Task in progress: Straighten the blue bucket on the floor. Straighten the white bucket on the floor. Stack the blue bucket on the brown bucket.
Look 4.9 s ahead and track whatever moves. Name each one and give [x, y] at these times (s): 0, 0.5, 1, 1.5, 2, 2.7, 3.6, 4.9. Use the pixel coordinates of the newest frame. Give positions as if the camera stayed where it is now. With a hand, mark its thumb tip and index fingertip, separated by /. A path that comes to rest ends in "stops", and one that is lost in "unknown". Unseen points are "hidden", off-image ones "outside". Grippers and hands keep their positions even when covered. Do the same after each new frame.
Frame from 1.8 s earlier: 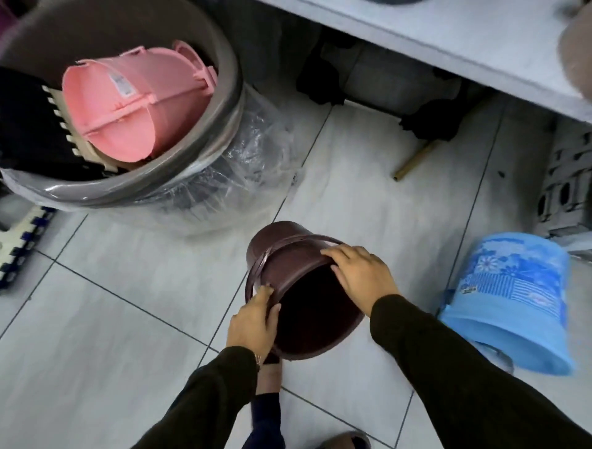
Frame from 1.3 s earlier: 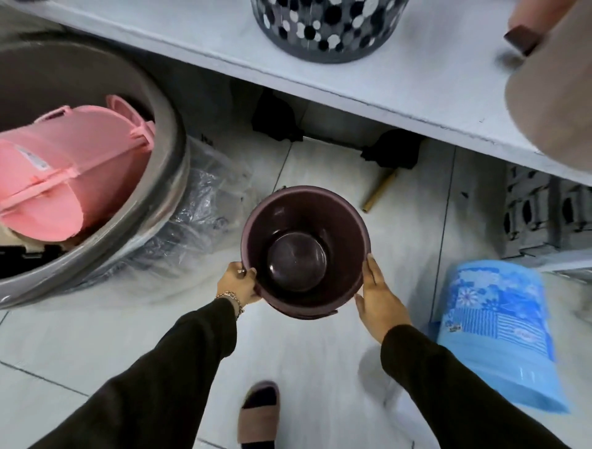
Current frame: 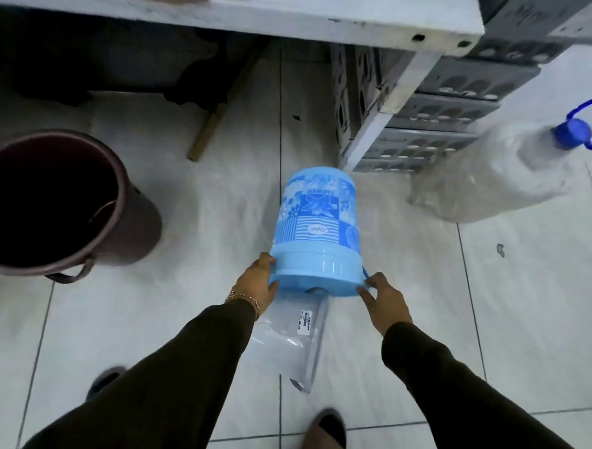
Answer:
blue patterned bucket: [317, 233] [326, 225] [333, 202] [335, 200] [335, 200] [335, 200] [335, 200] outside
small white bucket: [287, 338] [287, 338] [287, 338] [287, 338] [287, 338] [187, 385] [214, 362] [214, 362]
left hand: [277, 283]/[273, 265] [281, 196]/[286, 166] [285, 203]/[273, 180] [259, 237]/[248, 197] outside/[73, 425] [86, 442]/[91, 442] [238, 275]/[224, 261] outside
right hand: [360, 289]/[366, 284] [395, 218]/[396, 223] [394, 214]/[394, 217] [358, 238]/[370, 202] [217, 446]/[215, 396] [190, 415]/[193, 382] [358, 261]/[378, 261] outside

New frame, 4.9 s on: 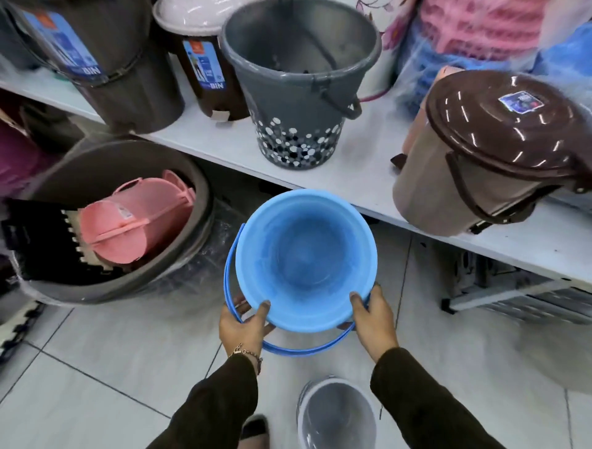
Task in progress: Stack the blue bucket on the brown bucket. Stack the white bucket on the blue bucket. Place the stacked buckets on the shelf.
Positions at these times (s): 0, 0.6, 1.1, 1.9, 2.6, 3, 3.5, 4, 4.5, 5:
brown plastic bucket: [285, 290] [285, 290] [285, 290] [285, 290] hidden hidden hidden hidden hidden outside
blue patterned bucket: [306, 261] [279, 277] [277, 287] [277, 287] [277, 287] [277, 287] [280, 281] [282, 301] [243, 276] hidden
small white bucket: [337, 415] [337, 415] [337, 415] [354, 391] [287, 269] [283, 281] [285, 283] [291, 299] [285, 259] outside
left hand: [266, 302]/[247, 294] [247, 300]/[237, 294] [264, 346]/[238, 337] [335, 446]/[312, 432] [257, 306]/[247, 300] [254, 296]/[233, 289] [256, 291]/[241, 280] [251, 306]/[233, 289] [139, 284]/[123, 244] unknown
right hand: [350, 293]/[352, 281] [306, 301]/[316, 291] [339, 364]/[351, 349] outside/[385, 446] [309, 301]/[318, 294] [302, 297]/[319, 292] [309, 293]/[318, 292] [320, 326]/[324, 323] [351, 345]/[356, 342] unknown

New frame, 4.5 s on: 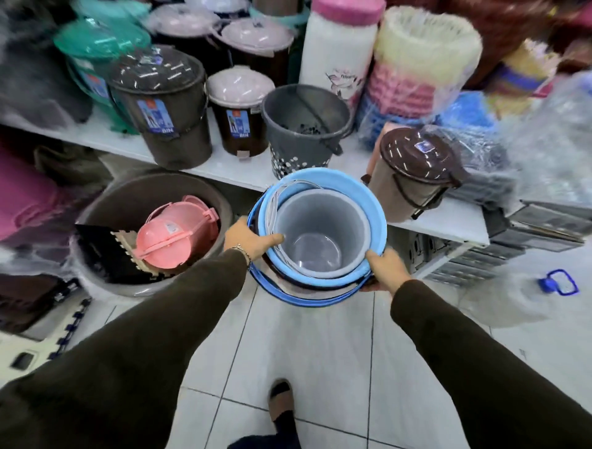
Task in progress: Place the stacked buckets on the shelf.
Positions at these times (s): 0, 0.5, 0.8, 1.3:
brown plastic bucket: hidden [332, 111] [316, 63] [306, 137]
blue patterned bucket: [321, 230] [353, 26] outside [312, 89]
small white bucket: [321, 233] [348, 61] [327, 34] [315, 122]
left hand: [283, 234]/[258, 224] [295, 18]/[258, 20] outside [285, 84]/[268, 90]
right hand: [367, 253]/[368, 255] [427, 48]/[420, 60] [378, 21]/[375, 32] [345, 101]/[350, 117]

